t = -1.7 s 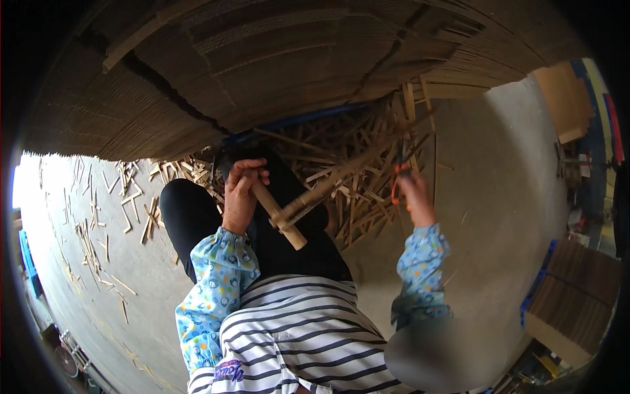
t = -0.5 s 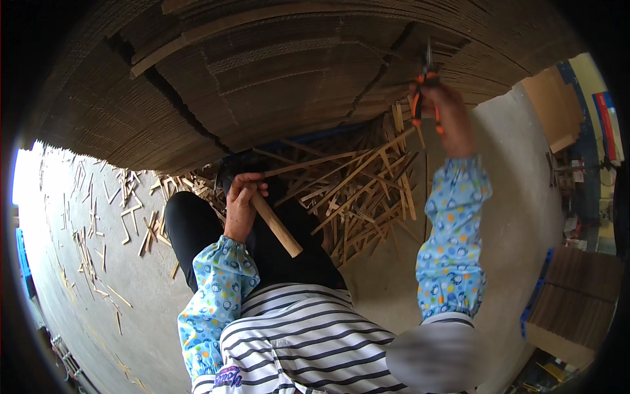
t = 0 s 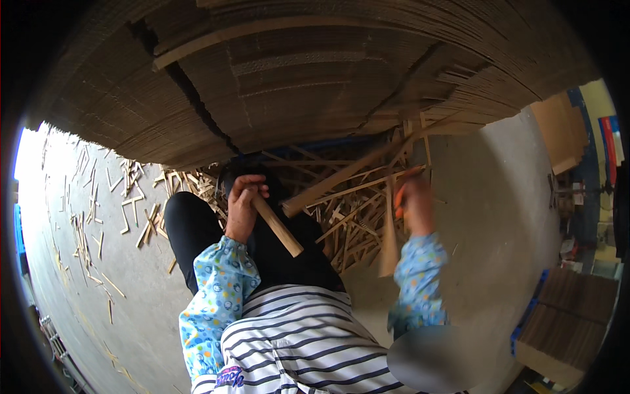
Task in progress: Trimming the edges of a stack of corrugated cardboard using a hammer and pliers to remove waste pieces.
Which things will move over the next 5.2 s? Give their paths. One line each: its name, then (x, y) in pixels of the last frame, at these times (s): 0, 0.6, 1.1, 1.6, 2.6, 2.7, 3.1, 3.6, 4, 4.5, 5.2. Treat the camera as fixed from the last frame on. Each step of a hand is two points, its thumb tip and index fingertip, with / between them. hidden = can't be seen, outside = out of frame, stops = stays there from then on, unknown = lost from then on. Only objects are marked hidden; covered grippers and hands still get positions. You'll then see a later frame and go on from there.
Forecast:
orange and black needle-nose pliers: (408, 179) (442, 76) (413, 199) (450, 78) (457, 79) (456, 63) (418, 189) (462, 59) (406, 152) (469, 52) (397, 161)
right hand: (409, 176)/(400, 186) (442, 78)/(431, 75) (413, 191)/(408, 197) (451, 78)/(439, 78) (461, 80)/(446, 76) (458, 63)/(445, 64) (418, 185)/(413, 193) (464, 60)/(451, 58) (404, 159)/(399, 164) (470, 51)/(459, 49) (409, 170)/(392, 168)

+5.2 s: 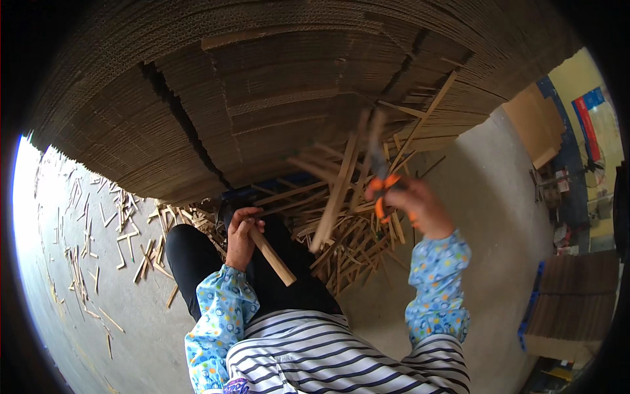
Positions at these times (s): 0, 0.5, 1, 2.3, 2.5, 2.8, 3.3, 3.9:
orange and black needle-nose pliers: (382, 184) (439, 69) (413, 183) (379, 118) (374, 71) (358, 81) (369, 162) (337, 129)
right hand: (393, 190)/(378, 191) (438, 66)/(427, 67) (423, 191)/(404, 190) (385, 126)/(366, 118) (383, 71)/(362, 71) (361, 82)/(346, 89) (372, 167)/(362, 165) (339, 131)/(331, 134)

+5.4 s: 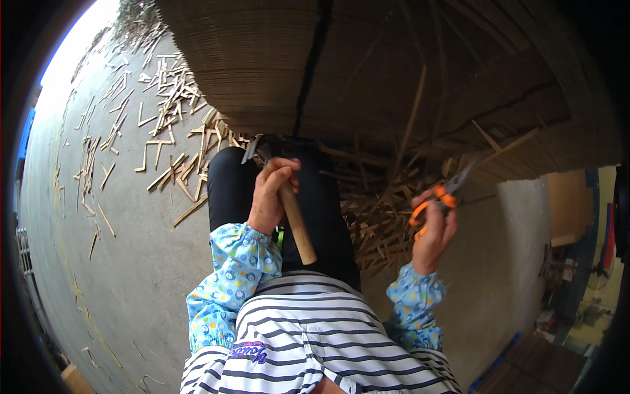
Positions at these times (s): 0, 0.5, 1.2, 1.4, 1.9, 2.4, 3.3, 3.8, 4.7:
claw hammer with wooden handle: (285, 193) (274, 187) (262, 172) (262, 163) (260, 155) (253, 161) (271, 201) (274, 203) (275, 205)
orange and black needle-nose pliers: (440, 196) (272, 179) (271, 168) (279, 167) (281, 164) (284, 170) (430, 85) (370, 21) (366, 8)
left hand: (287, 169)/(295, 165) (261, 153)/(277, 165) (258, 147)/(279, 157) (265, 148)/(281, 152) (272, 148)/(289, 136) (263, 146)/(274, 134) (276, 180)/(285, 172) (276, 182)/(285, 175) (279, 183)/(288, 179)
right hand: (434, 203)/(430, 192) (318, 183)/(311, 184) (285, 200)/(301, 169) (276, 199)/(291, 162) (279, 190)/(286, 151) (285, 187)/(294, 146) (394, 82)/(390, 69) (368, 22)/(354, 28) (366, 8)/(352, 15)

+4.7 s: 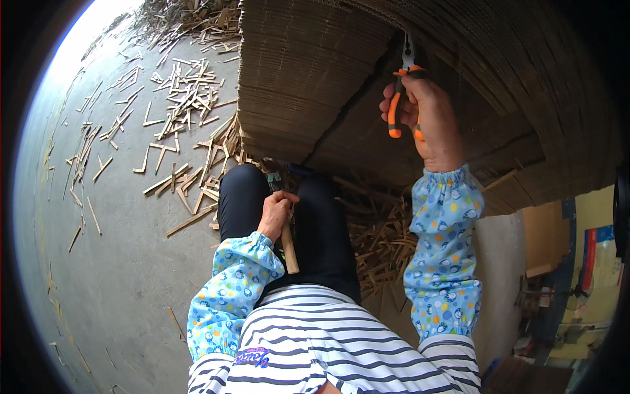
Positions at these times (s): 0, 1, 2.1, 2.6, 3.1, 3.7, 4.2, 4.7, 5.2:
orange and black needle-nose pliers: (408, 79) (356, 160) (432, 65) (356, 165) (398, 93) (443, 56) (335, 158) (452, 46) (380, 152)
bunch of long cardboard waste strips: hidden (310, 63) (306, 90) (290, 94) (291, 97) (291, 97) (303, 81) (292, 70) (292, 70)
right hand: (410, 80)/(396, 80) (363, 172)/(349, 170) (435, 64)/(420, 66) (370, 174)/(349, 182) (404, 95)/(386, 109) (448, 54)/(431, 54) (342, 169)/(330, 174) (456, 43)/(437, 45) (390, 159)/(368, 157)

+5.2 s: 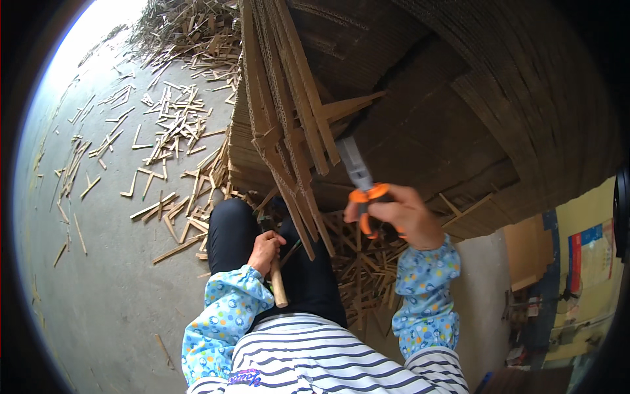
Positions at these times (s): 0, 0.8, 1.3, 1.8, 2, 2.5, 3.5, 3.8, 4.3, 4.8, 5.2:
orange and black needle-nose pliers: (368, 193) (347, 177) (463, 79) (451, 120) (462, 75) (347, 164) (380, 177) (477, 71) (384, 138) (489, 58) (369, 140)
bunch of long cardboard waste strips: (287, 108) (296, 106) (294, 108) (294, 108) (294, 108) (296, 108) (298, 96) (298, 96) (299, 96) (306, 92) (308, 86)
right hand: (377, 200)/(358, 197) (353, 188)/(336, 184) (465, 78)/(447, 76) (454, 128)/(432, 121) (467, 71)/(448, 71) (351, 176)/(335, 172) (391, 189)/(369, 188) (485, 69)/(464, 65) (389, 147)/(370, 149) (492, 53)/(475, 55) (371, 157)/(354, 161)

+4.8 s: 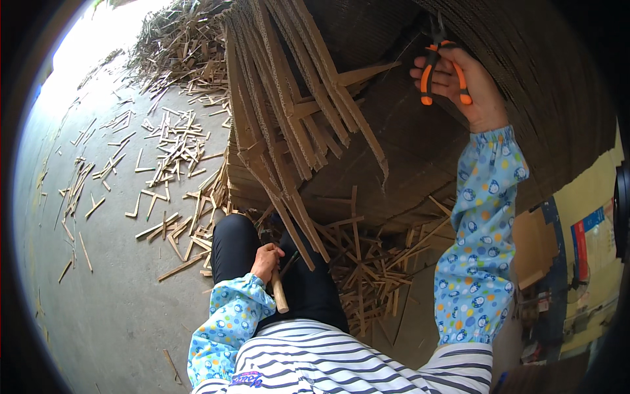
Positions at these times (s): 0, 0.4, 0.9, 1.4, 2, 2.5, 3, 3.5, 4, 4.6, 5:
claw hammer with wooden handle: (275, 271) (277, 270) (274, 272) (273, 268) (239, 260) (328, 50) (178, 110) (174, 222) (167, 261) (258, 275) (263, 276)
orange and black needle-nose pliers: (442, 54) (341, 145) (447, 42) (358, 153) (437, 54) (434, 199) (398, 232) (331, 93) (265, 196) (318, 103) (257, 203)
bunch of long cardboard waste strips: (285, 110) (286, 105) (285, 103) (285, 103) (285, 103) (291, 130) (168, 90) hidden hidden hidden hidden
short cardboard waste strip: hidden hidden hidden hidden hidden hidden hidden (281, 38) (281, 38) (268, 60) (208, 181)
left hand: (277, 254)/(282, 254) (279, 251)/(284, 254) (278, 253)/(283, 255) (274, 251)/(280, 250) (230, 234)/(237, 231) (340, 69)/(348, 56) (189, 117)/(185, 117) (184, 206)/(189, 194) (141, 236)/(139, 222) (255, 250)/(260, 246) (264, 255)/(269, 251)
right hand: (443, 49)/(429, 55) (344, 159)/(331, 165) (450, 39)/(433, 43) (367, 163)/(351, 166) (439, 48)/(423, 48) (429, 201)/(421, 201) (399, 235)/(387, 231) (338, 94)/(323, 98) (271, 198)/(270, 208) (321, 102)/(309, 113) (264, 210)/(258, 215)

